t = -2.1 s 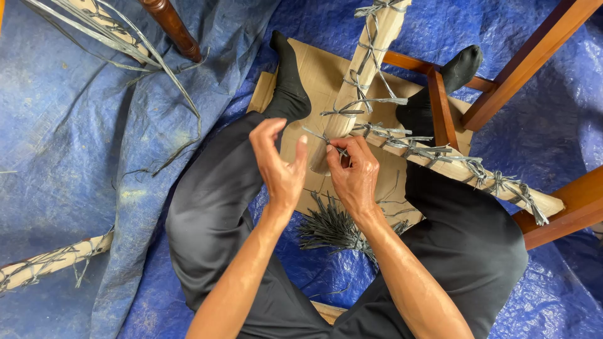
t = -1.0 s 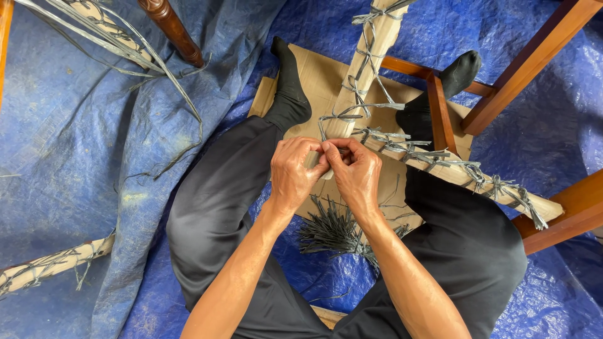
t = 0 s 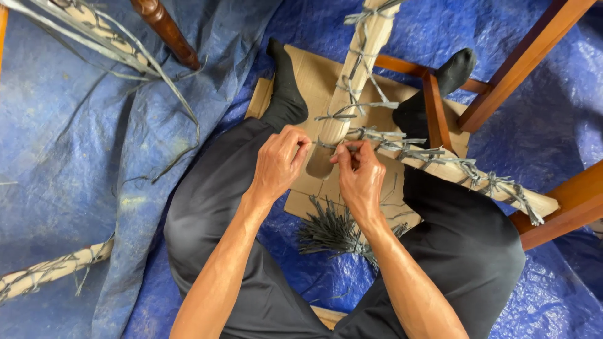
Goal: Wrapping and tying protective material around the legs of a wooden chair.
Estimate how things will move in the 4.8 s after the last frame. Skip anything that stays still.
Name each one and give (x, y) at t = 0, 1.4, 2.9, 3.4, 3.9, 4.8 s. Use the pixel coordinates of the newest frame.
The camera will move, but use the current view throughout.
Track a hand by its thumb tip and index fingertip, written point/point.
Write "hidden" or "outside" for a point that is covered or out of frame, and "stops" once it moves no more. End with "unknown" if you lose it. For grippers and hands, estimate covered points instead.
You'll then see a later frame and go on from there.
gray plastic tie strand: hidden hidden hidden (308, 209) (325, 213) (311, 133)
left hand: (306, 144)/(303, 142) (314, 214)/(313, 208) (324, 219)/(317, 222) (304, 196)/(302, 204) (332, 225)/(334, 222) (313, 137)/(322, 138)
right hand: (340, 147)/(343, 148) (338, 236)/(348, 228) (321, 245)/(328, 229) (334, 242)/(350, 234) (333, 224)/(330, 214) (336, 157)/(331, 152)

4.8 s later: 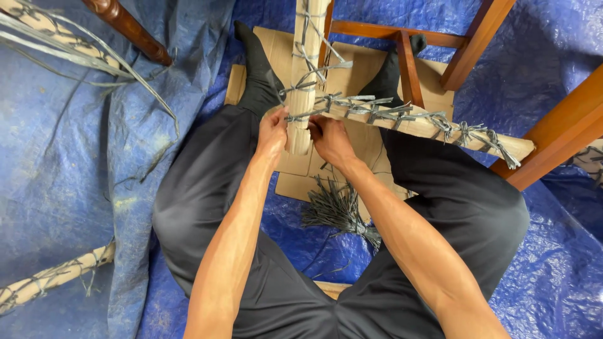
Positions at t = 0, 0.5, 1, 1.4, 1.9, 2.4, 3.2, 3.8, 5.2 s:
gray plastic tie strand: (284, 105) (305, 123) (305, 136) (304, 148) (285, 139) (289, 143) (299, 146) (296, 134) (287, 142)
left hand: (287, 110)/(297, 111) (270, 121)/(276, 118) (283, 139)/(283, 132) (286, 145)/(285, 136) (303, 162)/(302, 152) (279, 134)/(279, 132) (289, 132)/(296, 143) (258, 119)/(262, 123) (278, 150)/(278, 153)
right hand: (309, 124)/(305, 121) (318, 128)/(317, 122) (315, 141)/(305, 130) (304, 142)/(300, 133) (297, 140)/(299, 131) (295, 144)/(291, 138) (301, 145)/(299, 138) (314, 138)/(312, 138) (294, 138)/(294, 133)

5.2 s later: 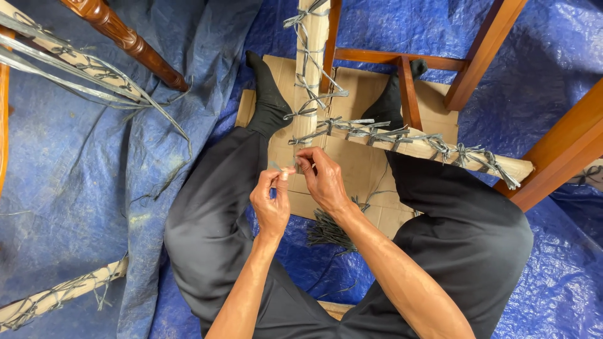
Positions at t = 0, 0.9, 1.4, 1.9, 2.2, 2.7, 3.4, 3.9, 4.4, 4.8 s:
gray plastic tie strand: (294, 164) (302, 151) (298, 154) stops
left hand: (286, 172)/(285, 175) (296, 163)/(293, 161) (293, 159)/(293, 150) (296, 159)/(292, 156) (294, 157)/(291, 161) (296, 155)/(291, 150) (295, 152)/(287, 142) (281, 141)/(279, 143) (276, 148)/(276, 151) (277, 149)/(276, 151)
right hand: (301, 160)/(301, 155) (301, 154)/(299, 152) (300, 160)/(298, 156) (301, 160)/(301, 154) (302, 152)/(306, 150) (304, 157)/(311, 150) (304, 164)/(302, 162) (327, 155)/(319, 160) (310, 164)/(311, 154) (305, 160)/(305, 154)

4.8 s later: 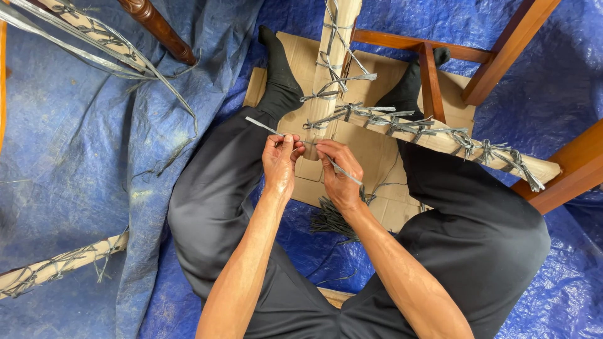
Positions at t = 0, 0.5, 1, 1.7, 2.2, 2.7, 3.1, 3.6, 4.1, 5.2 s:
gray plastic tie strand: (311, 144) (310, 145) (307, 132) (307, 148) (308, 141) (307, 145) (309, 148) (304, 133) stops
left hand: (289, 136)/(287, 139) (314, 148)/(310, 145) (305, 133)/(304, 133) (305, 148)/(307, 141) (307, 135)/(302, 143) (295, 135)/(296, 136) (295, 133)/(294, 132) (302, 192)/(300, 190) (301, 208)/(300, 205) (321, 214)/(320, 210)
right hand: (320, 151)/(320, 144) (312, 148)/(309, 139) (308, 147)/(310, 144) (312, 151)/(309, 146) (312, 143)/(316, 142) (313, 151)/(318, 150) (319, 154)/(326, 155) (331, 198)/(335, 196) (308, 202)/(308, 200) (405, 291)/(398, 274)

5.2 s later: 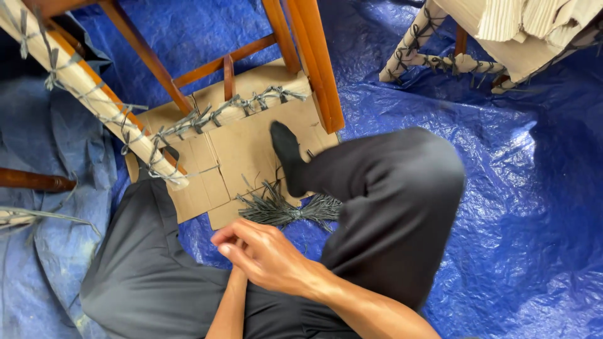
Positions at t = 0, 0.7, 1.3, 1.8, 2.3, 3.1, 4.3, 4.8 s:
corrugated cardboard strip: hidden outside outside outside outside outside outside (310, 1)
left hand: (255, 231)/(255, 228) (292, 175)/(292, 171) (289, 127)/(296, 117) (365, 88)/(377, 20) outside outside outside (321, 14)/outside
right hand: (224, 249)/(219, 241) (540, 50)/(551, 44) (565, 34)/(584, 15) unknown

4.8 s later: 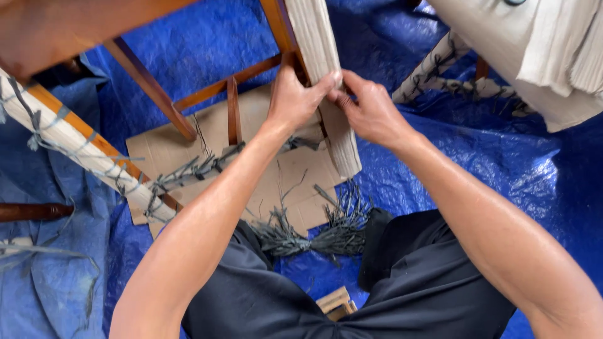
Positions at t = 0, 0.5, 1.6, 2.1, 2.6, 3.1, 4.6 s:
corrugated cardboard strip: (325, 66) (347, 85) (342, 78) (340, 78) (333, 55) (323, 47) (324, 52)
gray plastic tie strand: hidden hidden (377, 155) (414, 153) outside (341, 27) (380, 127)
left hand: (337, 74)/(313, 52) (352, 67)/(335, 50) (349, 67)/(328, 40) (346, 63)/(325, 38) (344, 66)/(323, 40) (339, 67)/(318, 41) (309, 95)/(317, 94)
right hand: (331, 92)/(331, 74) (372, 115)/(373, 120) (372, 169)/(374, 171) (411, 163)/(410, 166) (396, 1)/outside (349, 24)/(342, 22) (328, 105)/(327, 87)

